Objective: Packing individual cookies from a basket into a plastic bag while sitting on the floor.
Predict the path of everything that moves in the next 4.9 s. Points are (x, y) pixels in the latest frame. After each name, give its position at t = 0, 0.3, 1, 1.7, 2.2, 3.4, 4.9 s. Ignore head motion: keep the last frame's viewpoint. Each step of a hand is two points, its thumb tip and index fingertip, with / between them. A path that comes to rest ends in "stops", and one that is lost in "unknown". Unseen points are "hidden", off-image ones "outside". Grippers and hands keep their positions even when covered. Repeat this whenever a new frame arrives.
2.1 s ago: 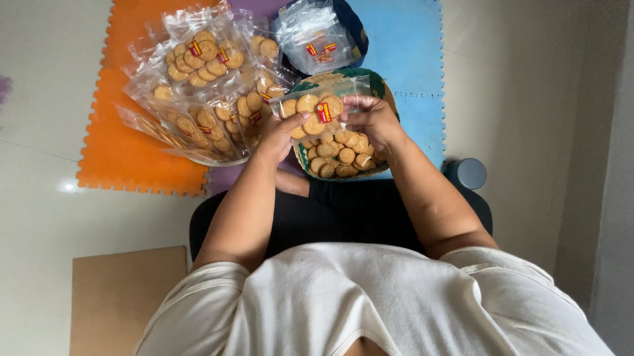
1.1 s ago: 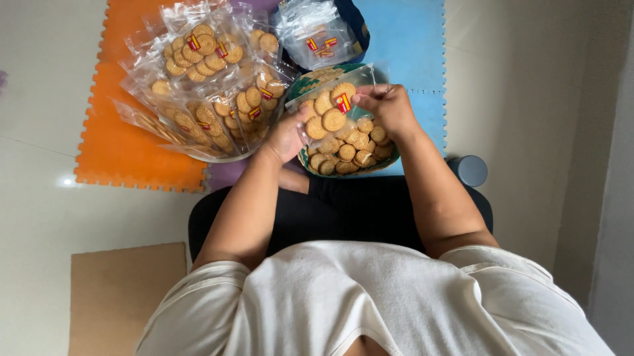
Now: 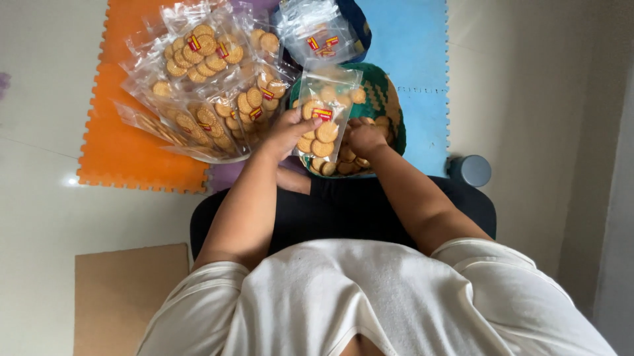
clear labelled bag of many cookies: (323, 115) (326, 117) (332, 129) (335, 137) (337, 129) (319, 117) (337, 139)
round golden cookie: hidden (357, 116) (360, 96) (344, 136) hidden hidden hidden
left hand: (320, 123)/(320, 115) (322, 130)/(321, 119) (328, 143)/(329, 132) (329, 146)/(331, 132) (334, 141)/(336, 124) (321, 126)/(319, 113) (335, 146)/(339, 126)
right hand: (351, 138)/(350, 133) (355, 121)/(356, 117) (362, 98)/(363, 86) (355, 134)/(347, 124) (359, 125)/(347, 119) (366, 134)/(362, 123) (358, 133)/(362, 122)

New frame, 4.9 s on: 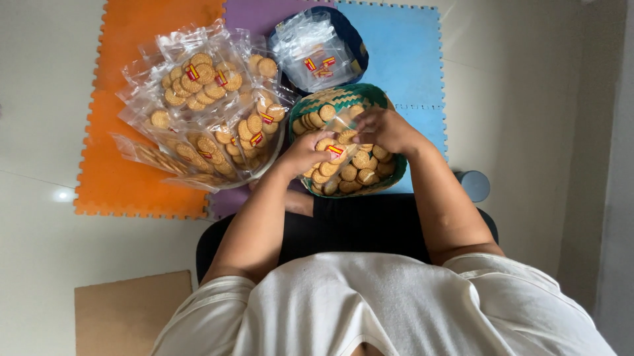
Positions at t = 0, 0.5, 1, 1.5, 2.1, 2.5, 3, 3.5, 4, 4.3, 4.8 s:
round golden cookie: (347, 136) (338, 133) (325, 125) (329, 131) (331, 138) (334, 141) (333, 136) (331, 133) (333, 134) (331, 132) hidden
round golden cookie: hidden hidden hidden hidden (364, 110) (360, 125) (355, 131) (348, 129) (347, 138) (344, 138) hidden
left hand: (332, 158)/(335, 138) (342, 148)/(344, 141) (336, 131)/(337, 126) (334, 143)/(334, 136) (332, 151)/(334, 143) (334, 153)/(337, 144) (335, 150)/(337, 141) (336, 146)/(339, 133) (339, 145)/(341, 133) (338, 148)/(337, 132) (342, 155)/(341, 130)
right hand: (353, 144)/(357, 133) (344, 138)/(348, 130) (355, 139)/(359, 139) (359, 151)/(360, 151) (369, 106)/(370, 95) (361, 126)/(362, 114) (359, 141)/(355, 132) (354, 123)/(349, 118) (352, 134)/(353, 129) (344, 135)/(348, 128) (345, 141)/(346, 136)

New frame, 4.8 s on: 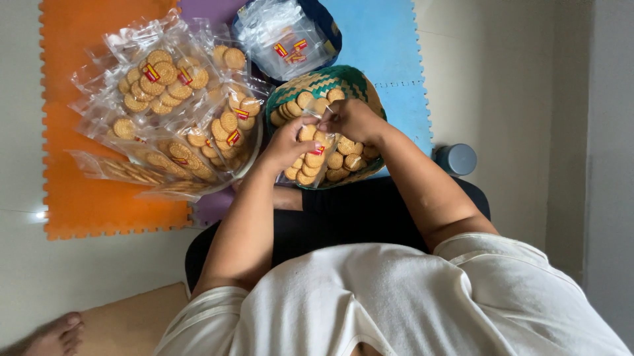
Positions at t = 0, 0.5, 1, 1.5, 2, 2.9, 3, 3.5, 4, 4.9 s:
clear labelled bag of many cookies: (312, 146) (310, 142) (307, 140) (313, 141) (322, 146) (315, 145) (317, 144) (314, 144) (315, 148) (297, 109)
left hand: (321, 147)/(317, 121) (313, 125)/(313, 118) (292, 107)/(298, 109) (294, 110)/(300, 116) (314, 115)/(315, 116) (300, 121)/(297, 127) (293, 120)/(296, 121) (291, 117)/(294, 120) (296, 122)/(299, 126) (294, 125)/(284, 103)
right hand: (322, 132)/(323, 127) (324, 115)/(335, 85) (331, 111)/(327, 115) (331, 112)/(330, 117) (321, 117)/(319, 118) (321, 110)/(328, 117) (324, 107)/(328, 113) (322, 111)/(330, 117) (327, 111)/(328, 114) (362, 73)/(354, 90)

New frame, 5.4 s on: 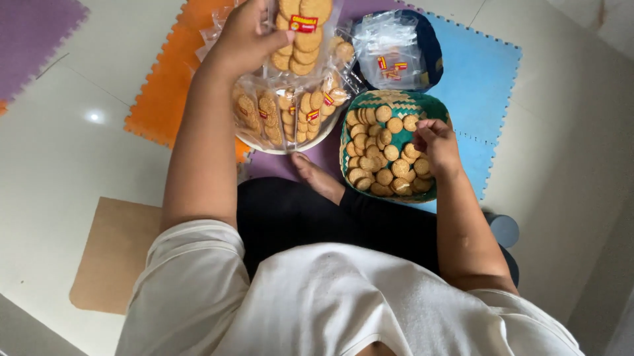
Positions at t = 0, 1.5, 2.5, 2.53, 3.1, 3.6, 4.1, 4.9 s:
clear labelled bag of many cookies: (302, 26) (298, 83) stops
clear labelled zip bag: hidden (396, 63) (401, 56) (402, 55) (475, 61) (411, 142) (365, 173) (355, 173)
left hand: (286, 37)/(284, 4) (348, 187)/(363, 175) (338, 172)/(353, 152) (339, 173)/(355, 154) (345, 162)/(350, 156) (328, 95)/(352, 95) (354, 108)/(405, 147) (365, 130)/(393, 132)
right hand: (423, 123)/(420, 126) (406, 80)/(425, 63) (429, 66)/(448, 54) (431, 65)/(448, 54) (513, 75)/(520, 71) (445, 126)/(452, 102) (391, 149)/(387, 129) (383, 154)/(395, 137)

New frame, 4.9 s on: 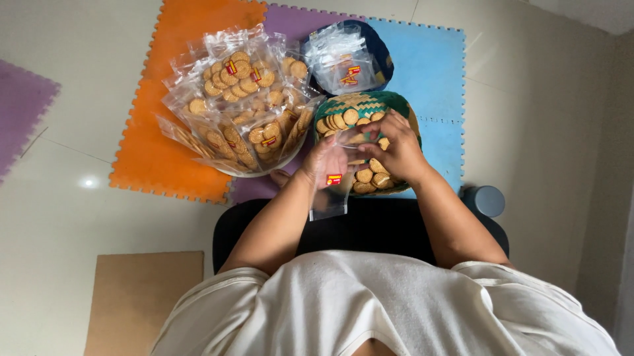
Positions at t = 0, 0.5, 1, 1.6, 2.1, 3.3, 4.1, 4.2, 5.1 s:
clear labelled zip bag: (335, 174) (334, 171) (349, 170) (317, 134) (316, 138) (339, 157) (341, 155) (341, 154) (327, 135)
round golden cookie: hidden hidden hidden hidden hidden (389, 105) (357, 134) (356, 135) (321, 164)
left hand: (334, 132)/(363, 128) (336, 140)/(359, 126) (349, 153)/(368, 146) (294, 111)/(325, 108) (284, 109)/(324, 107) (333, 128)/(353, 142) (335, 127)/(354, 142) (333, 124)/(351, 141) (307, 114)/(337, 117)
right hand: (357, 150)/(364, 132) (359, 165)/(365, 159) (374, 164)/(376, 159) (373, 95)/(372, 90) (336, 137)/(331, 130) (396, 104)/(397, 100) (368, 125)/(365, 121) (376, 116)/(372, 111) (387, 135)/(390, 132)

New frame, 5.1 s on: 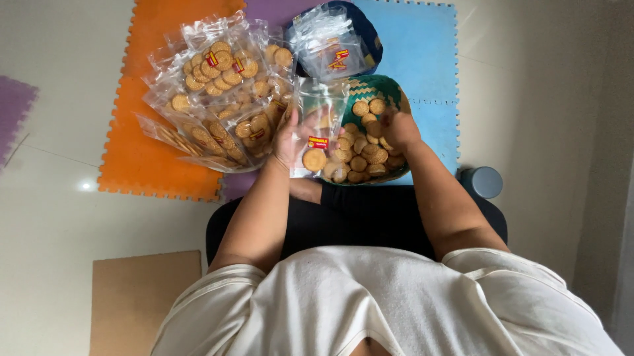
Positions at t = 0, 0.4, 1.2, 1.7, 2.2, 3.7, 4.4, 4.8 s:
clear labelled zip bag: (319, 130) (334, 144) (344, 107) (344, 108) (345, 111) (341, 126) (345, 112) (336, 100)
round golden cookie: (314, 159) (319, 171) (322, 113) (316, 105) (315, 103) (317, 111) (309, 107) (300, 101)
round golden cookie: hidden (378, 90) (344, 112) (338, 117) (334, 114) (321, 131) (315, 128) (307, 121)
left hand: (297, 108)/(329, 110) (319, 116)/(350, 123) (331, 130)/(323, 123) (319, 119)/(316, 114) (313, 110)/(316, 116) (319, 111)/(322, 114) (313, 106)/(327, 109) (297, 99)/(311, 102)
right hand: (382, 124)/(385, 122) (383, 90)/(396, 82) (367, 111)/(379, 97) (357, 127)/(354, 110) (354, 135)/(349, 118) (352, 148)/(347, 139) (366, 109)/(357, 110) (411, 76)/(404, 83)

